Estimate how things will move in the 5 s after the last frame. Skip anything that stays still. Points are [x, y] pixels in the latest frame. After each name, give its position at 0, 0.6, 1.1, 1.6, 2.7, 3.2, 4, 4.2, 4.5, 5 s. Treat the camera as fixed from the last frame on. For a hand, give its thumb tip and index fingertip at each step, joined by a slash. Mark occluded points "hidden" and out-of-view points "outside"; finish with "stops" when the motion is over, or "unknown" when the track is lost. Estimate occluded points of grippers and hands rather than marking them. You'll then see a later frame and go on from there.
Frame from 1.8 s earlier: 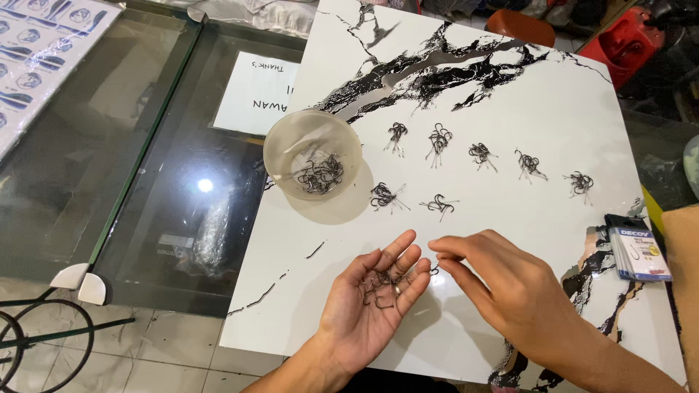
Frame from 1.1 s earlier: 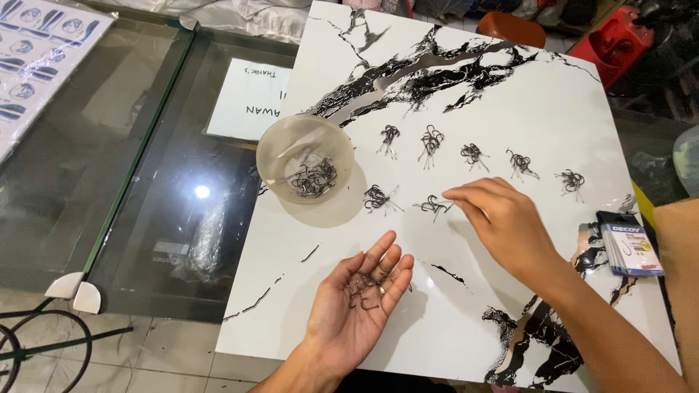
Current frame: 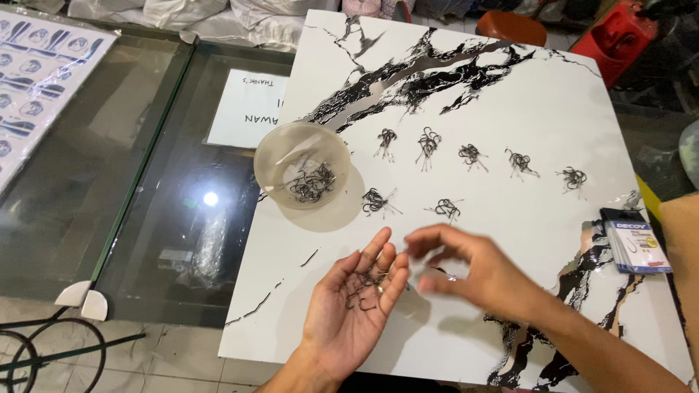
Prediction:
bunch of dark fishing hooks: [364, 290] [368, 295] [367, 294] [393, 294] [412, 241] [414, 248] [375, 204] [381, 214] [389, 222] [402, 231]
left hand: [360, 254]/[388, 233] [365, 258]/[392, 237] [365, 259]/[393, 238] [383, 248]/[424, 234] [419, 201]/[450, 207] [422, 214]/[452, 220] [377, 170]/[400, 160] [385, 178]/[407, 171] [391, 179]/[425, 178] [400, 182]/[443, 191]
right hand: [417, 289]/[407, 244] [436, 284]/[430, 270] [451, 202]/[445, 201] [420, 279]/[407, 261] [496, 231]/[475, 212] [461, 229]/[453, 214] [467, 223]/[451, 208] [462, 196]/[453, 182] [464, 184]/[452, 173] [452, 209]/[440, 215]

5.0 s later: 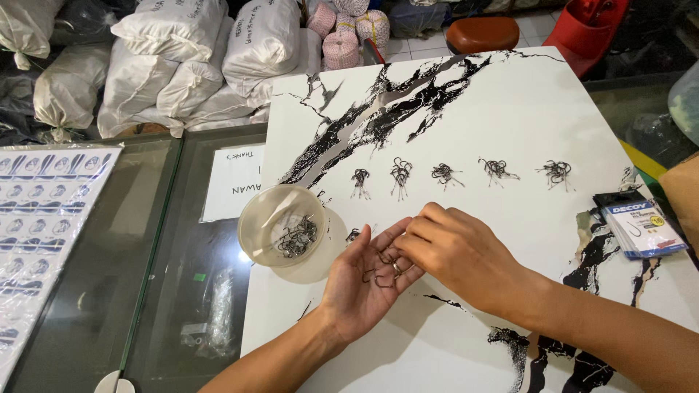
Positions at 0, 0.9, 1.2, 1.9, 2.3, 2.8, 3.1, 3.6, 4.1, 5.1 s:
bunch of dark fishing hooks: [381, 271] [362, 258] [366, 259] [379, 265] [380, 268] [380, 269] [361, 258] [374, 266] [388, 272] [342, 249]
left hand: [368, 225]/[413, 222] [351, 224]/[382, 209] [355, 223]/[388, 208] [363, 226]/[401, 219] [366, 229]/[404, 221] [369, 227]/[404, 221] [348, 219]/[380, 204] [343, 220]/[392, 207] [356, 228]/[397, 222] [315, 202]/[352, 180]
right hand: [419, 241]/[408, 250] [432, 240]/[431, 237] [430, 208]/[427, 208] [398, 248]/[393, 245] [404, 255]/[397, 240] [406, 238]/[404, 232] [442, 239]/[446, 243] [413, 230]/[408, 223] [383, 256]/[376, 256] [449, 222]/[434, 213]

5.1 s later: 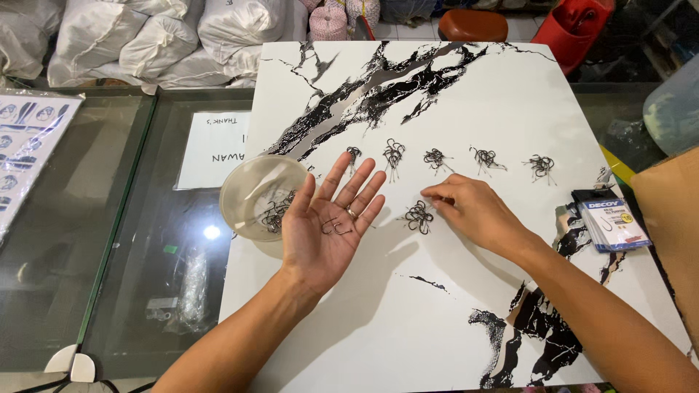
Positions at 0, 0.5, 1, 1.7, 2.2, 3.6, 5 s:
bunch of dark fishing hooks: [334, 226] [333, 224] [372, 230] [434, 248] [380, 179] hidden hidden
left hand: [310, 175]/[349, 155] [308, 172]/[346, 152] [345, 172]/[393, 160] [429, 182]/[478, 188] [361, 123]/[409, 113] [424, 160]/[434, 140] [260, 265]/[254, 232]
right hand: [439, 207]/[424, 197] [435, 228]/[417, 205] [437, 203]/[428, 186] [452, 264]/[454, 263] [474, 214]/[474, 208] [485, 218]/[479, 221] [351, 205]/[343, 201]

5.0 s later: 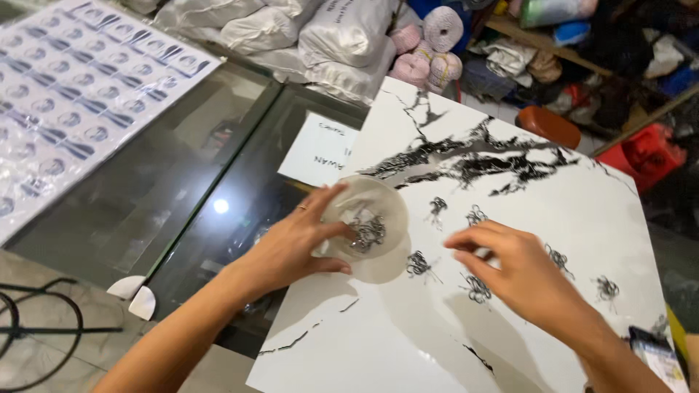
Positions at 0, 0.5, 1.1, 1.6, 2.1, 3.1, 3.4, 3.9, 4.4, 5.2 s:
tangled clump of fishing hooks: hidden hidden [372, 219] [392, 209] [504, 323] [504, 321] [506, 319] [516, 316] [507, 317] [513, 319]
left hand: [346, 272]/[352, 240] [342, 254]/[334, 246] [345, 256]/[338, 240] [320, 180]/[342, 157] [492, 272]/[541, 278] [511, 280]/[545, 308] [511, 279]/[545, 312] [524, 282]/[557, 305] [520, 281]/[549, 302] [522, 287]/[547, 308]
right hand: [454, 256]/[444, 248] [378, 245]/[374, 217] [379, 221]/[376, 216] [402, 206]/[392, 198] [534, 325]/[503, 300] [515, 328]/[508, 311] [522, 322]/[522, 319] [543, 320]/[541, 314] [563, 321]/[553, 292] [552, 319]/[548, 287]

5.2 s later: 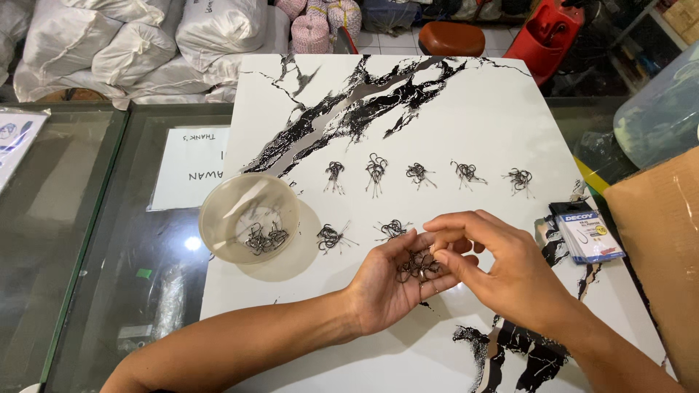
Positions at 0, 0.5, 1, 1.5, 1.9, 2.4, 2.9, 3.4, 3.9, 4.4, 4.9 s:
tangled clump of fishing hooks: [418, 266] [414, 270] [374, 205] [376, 205] [378, 206] [382, 212] [405, 238] [410, 249] [409, 253] [379, 214] [385, 220]
left hand: [417, 230]/[444, 242] [422, 233]/[460, 233] [372, 175]/[403, 162] [374, 171]/[405, 160] [374, 171]/[407, 160] [379, 176]/[411, 164] [391, 192]/[435, 195] [403, 205]/[441, 207] [405, 210]/[444, 212] [370, 179]/[401, 171] [377, 184]/[408, 180]
right hand: [441, 256]/[426, 225] [465, 242]/[464, 215] [489, 226]/[486, 207] [467, 218]/[463, 204] [449, 219]/[440, 201] [450, 235]/[440, 226] [425, 256]/[428, 228] [430, 254]/[434, 255] [458, 228]/[461, 228] [491, 236]/[491, 240] [495, 242]/[497, 244]

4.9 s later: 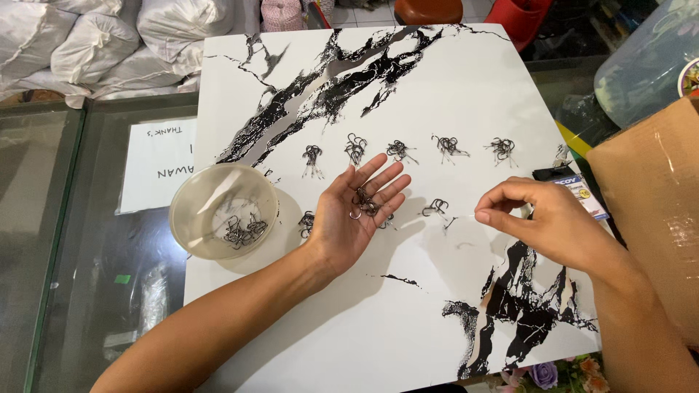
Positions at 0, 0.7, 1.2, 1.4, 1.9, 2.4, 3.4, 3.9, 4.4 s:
tangled clump of fishing hooks: [365, 203] [380, 212] [391, 227] [397, 228] [399, 227] [396, 235] [368, 198] [382, 210] [402, 241]
left hand: [353, 166]/[386, 159] [361, 168]/[406, 165] [376, 180]/[424, 182] [379, 184]/[426, 186] [384, 187]/[429, 191] [384, 187]/[430, 188] [350, 161]/[390, 153] [360, 165]/[408, 165] [384, 189]/[429, 195]
right hand: [478, 216]/[480, 217] [458, 202]/[457, 197] [398, 222]/[402, 216] [407, 216]/[407, 210] [417, 209]/[408, 200] [441, 190]/[433, 188] [451, 190]/[449, 187] [464, 196]/[458, 189] [427, 235]/[399, 220]

